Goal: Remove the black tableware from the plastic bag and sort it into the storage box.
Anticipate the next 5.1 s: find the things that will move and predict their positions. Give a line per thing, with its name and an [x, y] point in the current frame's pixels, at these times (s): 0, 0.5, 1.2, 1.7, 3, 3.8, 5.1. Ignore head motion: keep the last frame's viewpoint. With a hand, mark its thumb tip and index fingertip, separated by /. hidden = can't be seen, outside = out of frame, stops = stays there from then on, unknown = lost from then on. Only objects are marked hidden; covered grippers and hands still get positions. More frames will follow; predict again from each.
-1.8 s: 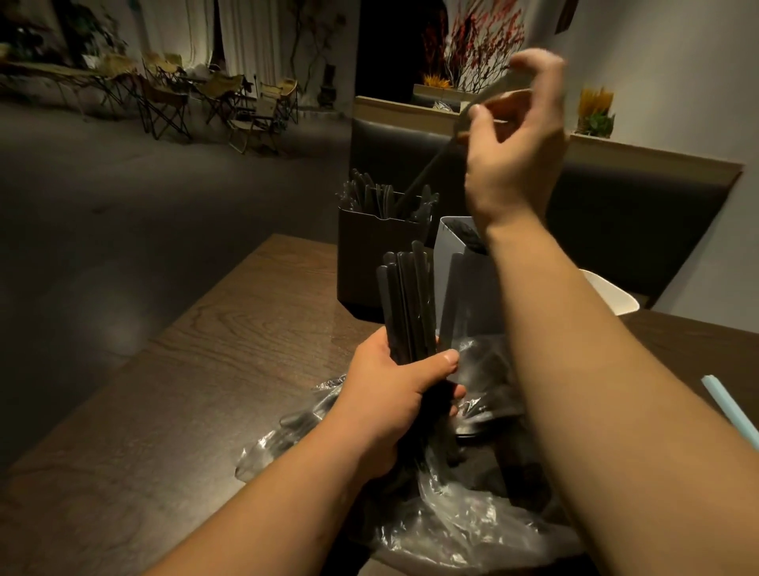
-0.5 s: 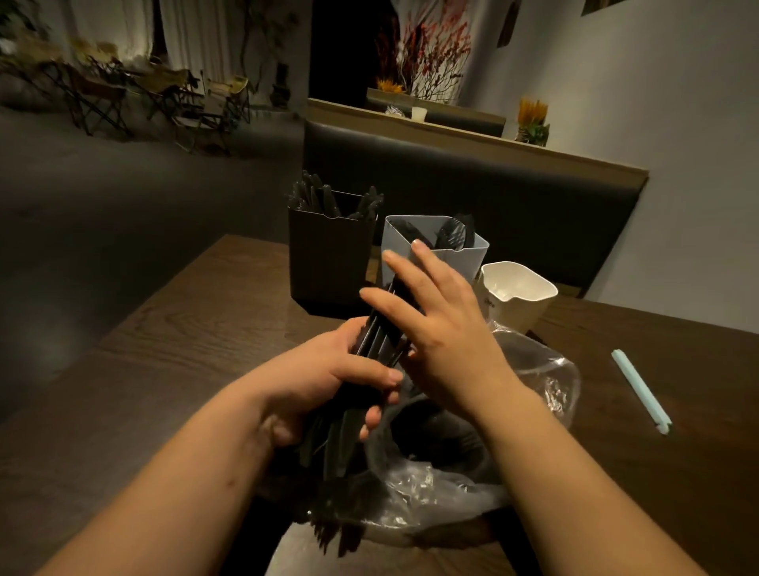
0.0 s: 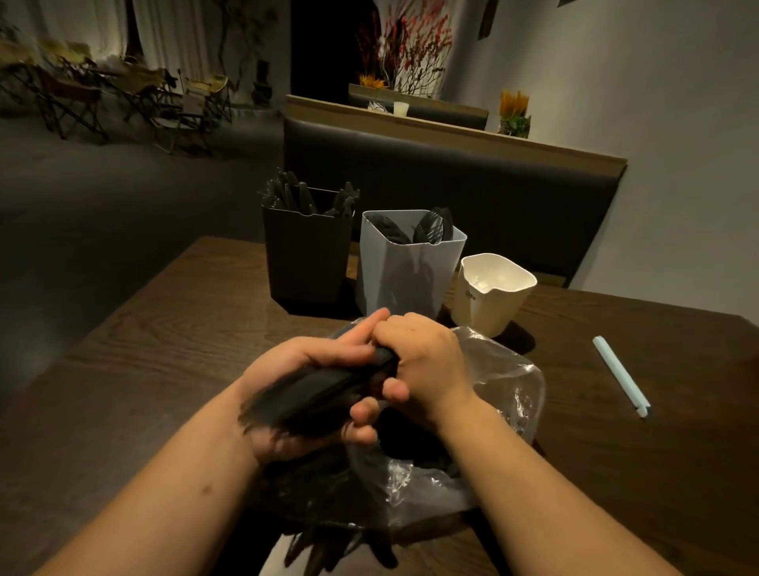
bundle of black plastic cutlery: [326, 390] [369, 284] [333, 307] [332, 301] [324, 308] [313, 306] [312, 297]
black plastic fork: hidden hidden hidden [358, 282] [366, 308] [473, 176] hidden
left hand: [404, 370]/[421, 343] [371, 326]/[382, 296] [360, 318]/[378, 337] [363, 310]/[371, 312] [358, 314]/[362, 314] [344, 306]/[352, 303] [330, 291]/[353, 307]
right hand: [365, 354]/[381, 355] [336, 354]/[338, 357] [320, 388]/[304, 358] [372, 247]/[368, 262] [374, 262]/[363, 259] [522, 145]/[529, 133] [349, 252]/[333, 242]

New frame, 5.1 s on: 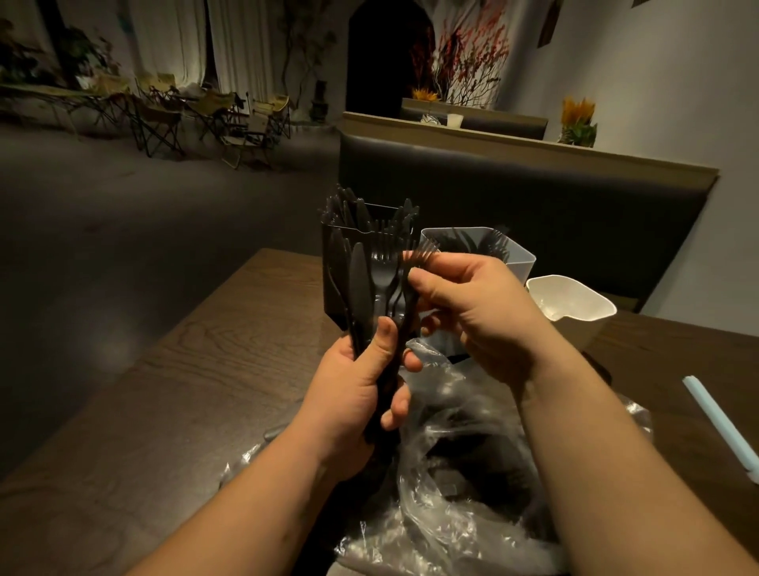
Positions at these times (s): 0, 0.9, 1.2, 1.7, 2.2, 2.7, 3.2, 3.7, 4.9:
bundle of black plastic cutlery: [370, 321] [358, 325] [358, 330] [366, 329] [391, 324] [394, 329] [400, 331] [402, 328] [387, 329]
small bunch of black plastic forks: [406, 309] [407, 325] [408, 329] [539, 212] [549, 211] [582, 201] [530, 239] [491, 250] hidden
black plastic fork: hidden hidden hidden hidden hidden [373, 319] [380, 321] [382, 321] [352, 321]
left hand: [391, 317]/[411, 332] [401, 327]/[409, 334] [408, 332]/[418, 342] [402, 329]/[415, 352] [397, 338]/[411, 339] [404, 336]/[412, 335] [411, 339]/[418, 335] [422, 345]/[423, 330] [402, 331]/[406, 312]
right hand: [411, 275]/[394, 264] [417, 276]/[404, 266] [425, 278]/[405, 276] [598, 188]/[618, 163] [600, 179]/[611, 160] [641, 183]/[657, 162] [549, 224]/[553, 179] [506, 240]/[511, 215] [401, 277]/[391, 287]

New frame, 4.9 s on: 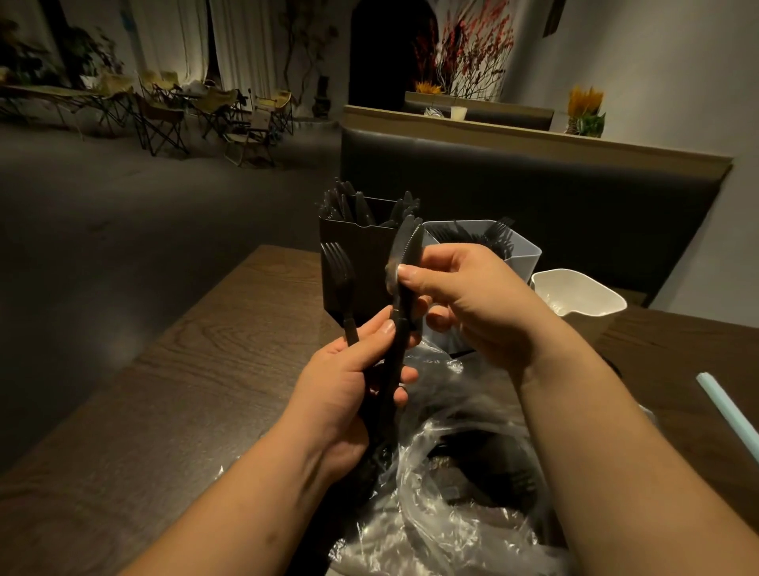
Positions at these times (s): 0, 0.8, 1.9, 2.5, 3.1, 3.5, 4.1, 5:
clear plastic bag: [451, 475] [451, 475] [451, 475] [451, 475] [451, 475] [451, 475] [454, 449] [447, 448]
small bunch of black plastic knives: [402, 303] [411, 315] [395, 190] hidden hidden hidden hidden hidden
black plastic fork: [349, 318] [353, 322] [335, 318] [365, 308] [592, 187] [521, 245] hidden hidden
left hand: [400, 328]/[406, 308] [396, 328]/[413, 311] [369, 322]/[390, 319] [360, 302]/[396, 328] [405, 337]/[432, 346] [451, 377]/[466, 372] [444, 464]/[421, 399] [402, 502]/[411, 379]
right hand: [399, 272]/[389, 282] [415, 263]/[405, 267] [398, 179]/[405, 116] [350, 255]/[362, 254] [671, 150]/[692, 144] [540, 222]/[532, 208] [468, 468]/[451, 446] [426, 471]/[391, 414]

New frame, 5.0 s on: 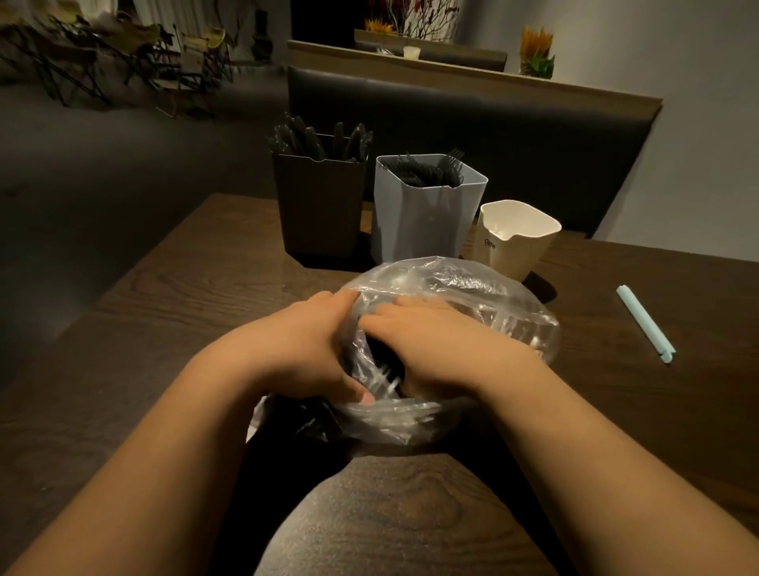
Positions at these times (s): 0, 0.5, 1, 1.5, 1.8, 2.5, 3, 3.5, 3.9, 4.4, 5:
clear plastic bag: [409, 362] [417, 369] [422, 362] [433, 373] [428, 361] stops
bundle of black plastic cutlery: hidden [405, 351] [423, 328] [404, 327] [426, 295] [452, 260] [438, 263] [406, 250] [384, 247] [371, 256] [357, 255]
black plastic fork: hidden hidden hidden hidden hidden hidden hidden hidden hidden [420, 246] [462, 200]
left hand: [370, 398]/[373, 300] [353, 327]/[391, 332] [383, 305]/[364, 333] [364, 243]/[365, 299] [348, 234]/[356, 287] [424, 300]/[415, 216] [473, 362]/[421, 250] [445, 326]/[451, 302] [421, 288]/[413, 293] [414, 284]/[420, 297] [398, 280]/[400, 293]
right hand: [391, 377]/[357, 333] [423, 361]/[388, 353] [441, 342]/[405, 326] [370, 358]/[350, 308] [430, 326]/[399, 276] [415, 258]/[418, 242] [398, 259]/[408, 253] [358, 237]/[365, 238] [366, 208]/[356, 216] [406, 195]/[405, 205] [500, 120]/[486, 135]

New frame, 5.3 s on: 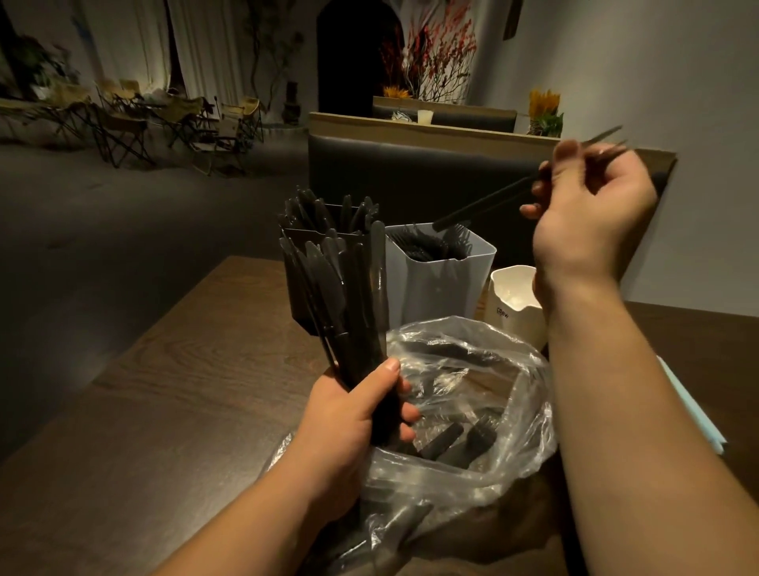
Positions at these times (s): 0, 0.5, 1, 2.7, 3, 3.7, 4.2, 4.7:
bundle of black plastic cutlery: [356, 327] [361, 331] [383, 332] [394, 339] [383, 336] [385, 337] [388, 333] [391, 330]
black plastic fork: [522, 184] [469, 227] hidden hidden hidden hidden hidden hidden
black plastic utensil: hidden hidden hidden [498, 214] [443, 243] hidden hidden hidden
left hand: [402, 363]/[405, 374] [409, 365]/[409, 382] [424, 388]/[406, 404] [423, 389]/[415, 405] [421, 384]/[417, 393] [421, 389]/[413, 390] [419, 386]/[410, 384] [416, 386]/[410, 392]
right hand: [571, 138]/[567, 148] [470, 198]/[463, 193] [467, 239]/[465, 236] [546, 123]/[514, 130] [450, 223]/[440, 234] [384, 253]/[375, 248] [409, 219]/[392, 227] [474, 179]/[458, 183]

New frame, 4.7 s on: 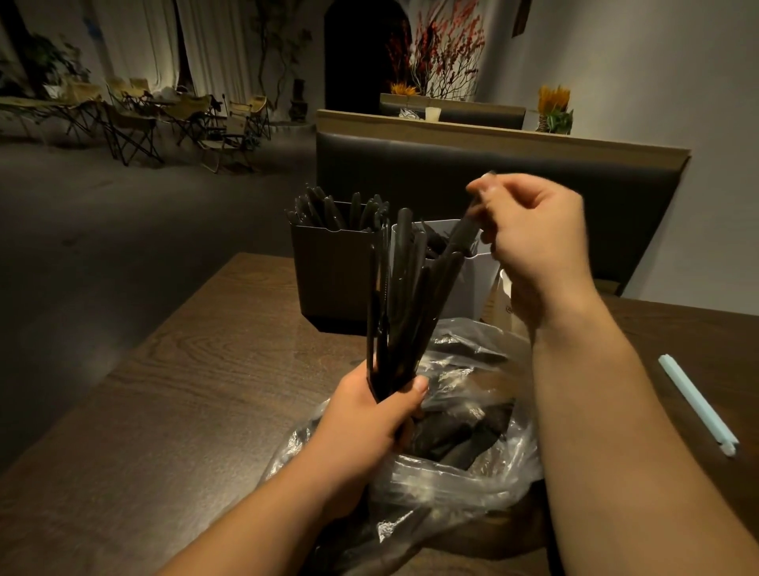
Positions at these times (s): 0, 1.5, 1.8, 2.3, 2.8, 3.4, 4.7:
bundle of black plastic cutlery: [401, 327] [416, 340] [427, 353] [434, 355] [388, 328] [360, 317] [338, 311]
few black plastic knives: hidden hidden hidden [454, 272] [472, 300] [442, 269] [364, 180]
left hand: [426, 383]/[419, 388] [444, 407]/[428, 415] [451, 426]/[437, 434] [450, 428]/[439, 432] [409, 374]/[403, 385] [393, 354]/[396, 351] [376, 336]/[379, 349]
right hand: [486, 177]/[469, 180] [417, 228]/[406, 208] [422, 246]/[412, 241] [489, 178]/[472, 174] [425, 220]/[405, 214] [404, 177]/[390, 177] [371, 131]/[366, 133]

